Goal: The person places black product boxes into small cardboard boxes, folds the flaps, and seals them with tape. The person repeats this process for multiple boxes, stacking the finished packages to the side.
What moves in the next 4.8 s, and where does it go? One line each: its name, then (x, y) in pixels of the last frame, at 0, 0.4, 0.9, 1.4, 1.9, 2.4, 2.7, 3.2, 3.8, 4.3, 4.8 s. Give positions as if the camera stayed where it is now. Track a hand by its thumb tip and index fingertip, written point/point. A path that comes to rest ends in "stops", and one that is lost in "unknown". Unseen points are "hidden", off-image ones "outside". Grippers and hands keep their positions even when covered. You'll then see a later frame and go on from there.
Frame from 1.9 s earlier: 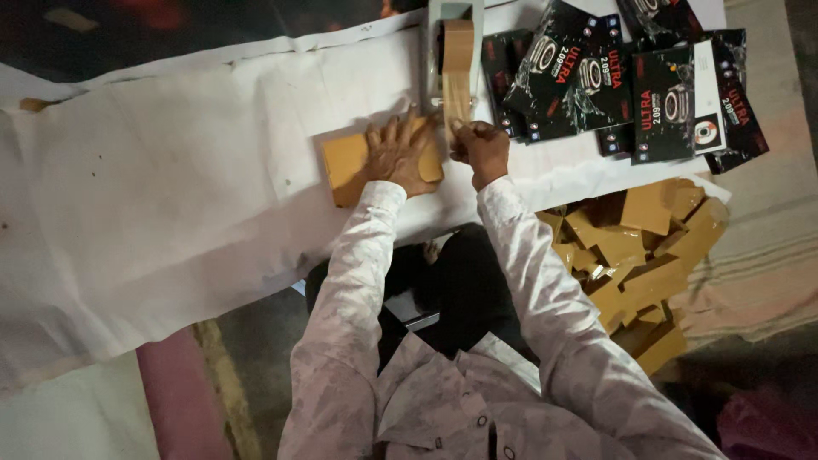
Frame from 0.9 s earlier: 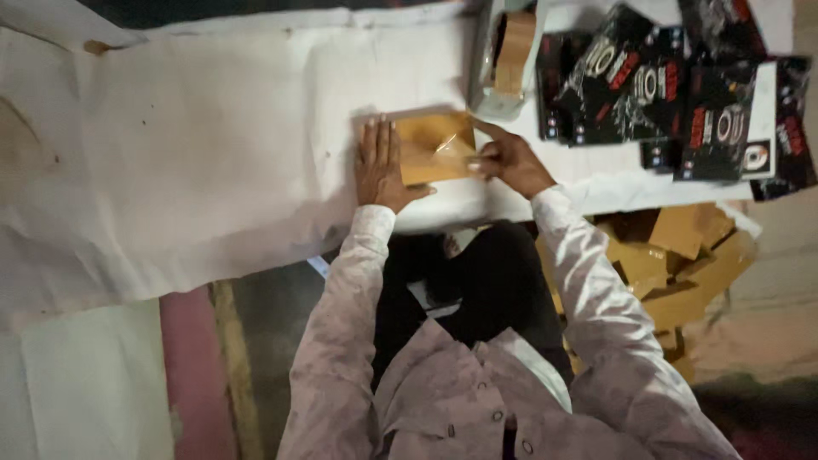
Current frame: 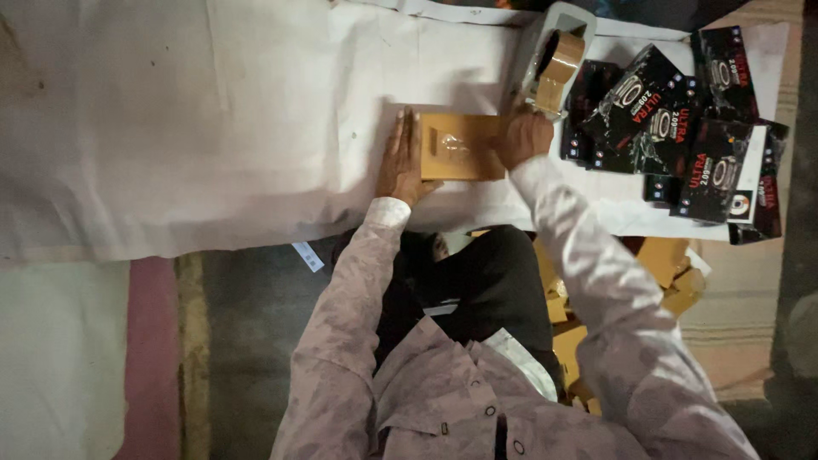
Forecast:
small brown cardboard box: (450, 146) (453, 144) (445, 146) (435, 147) (431, 134) (447, 151) (435, 156) (430, 161) (434, 137) (441, 132) (450, 164)
left hand: (442, 183)/(413, 113) (430, 168)/(404, 116) (431, 183)/(419, 107) (464, 209)/(413, 156) (412, 164)/(398, 121) (466, 103)/(456, 84) (400, 95)/(376, 91) (424, 128)/(414, 122) (427, 133)/(398, 136) (414, 132)/(401, 134) (436, 138)/(418, 129)
right hand: (478, 145)/(499, 110) (397, 200)/(414, 142) (460, 168)/(507, 139) (424, 95)/(456, 56) (421, 175)/(438, 129) (420, 213)/(451, 176) (449, 154)/(478, 121) (441, 136)/(455, 126) (463, 96)/(466, 88) (428, 154)/(463, 133) (474, 139)/(507, 114)

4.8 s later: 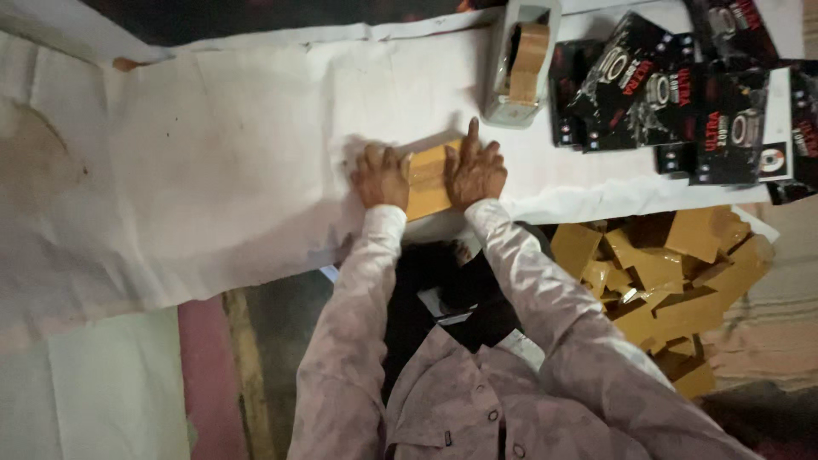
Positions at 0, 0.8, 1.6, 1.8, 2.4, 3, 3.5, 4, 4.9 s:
small brown cardboard box: (428, 180) (427, 165) (425, 165) (426, 162) (426, 164) (428, 165) (427, 166) (415, 164) (426, 162)
left hand: (410, 157)/(392, 152) (414, 136)/(396, 137) (408, 132)/(393, 141) (408, 131)/(395, 143) (407, 133)/(393, 141) (410, 131)/(397, 139) (408, 129)/(395, 136) (424, 167)/(404, 130) (366, 137)/(367, 146)
right hand: (447, 152)/(477, 122) (419, 138)/(432, 134) (412, 130)/(428, 129) (413, 132)/(424, 131) (415, 131)/(433, 131) (421, 129)/(433, 130) (422, 139)/(441, 123) (425, 144)/(444, 115) (488, 111)/(487, 112)

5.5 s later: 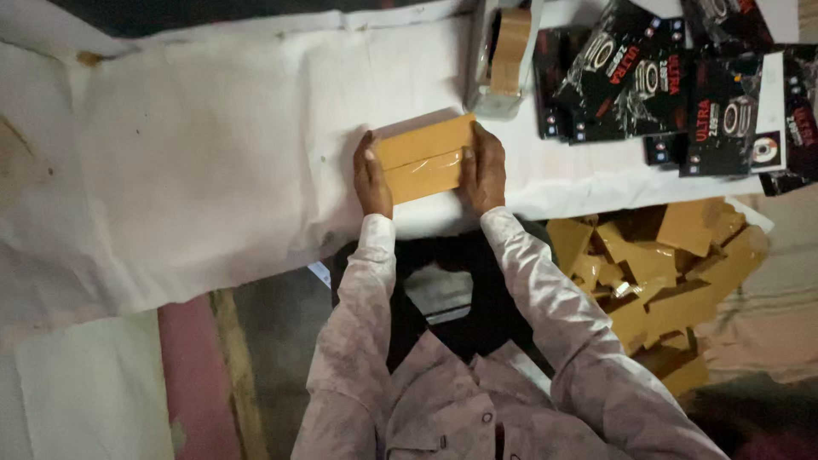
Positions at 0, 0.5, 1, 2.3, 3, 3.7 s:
small brown cardboard box: (424, 160) (427, 143) (428, 141) (427, 154) (405, 121) (417, 158)
left hand: (376, 146)/(376, 130) (425, 126)/(416, 103) (415, 127)/(406, 102) (405, 126)/(383, 128) (394, 134)/(378, 135) (424, 134)/(365, 119)
right hand: (468, 145)/(478, 118) (425, 130)/(428, 99) (417, 127)/(429, 103) (446, 128)/(467, 108) (408, 99)/(413, 59) (460, 150)/(479, 124)

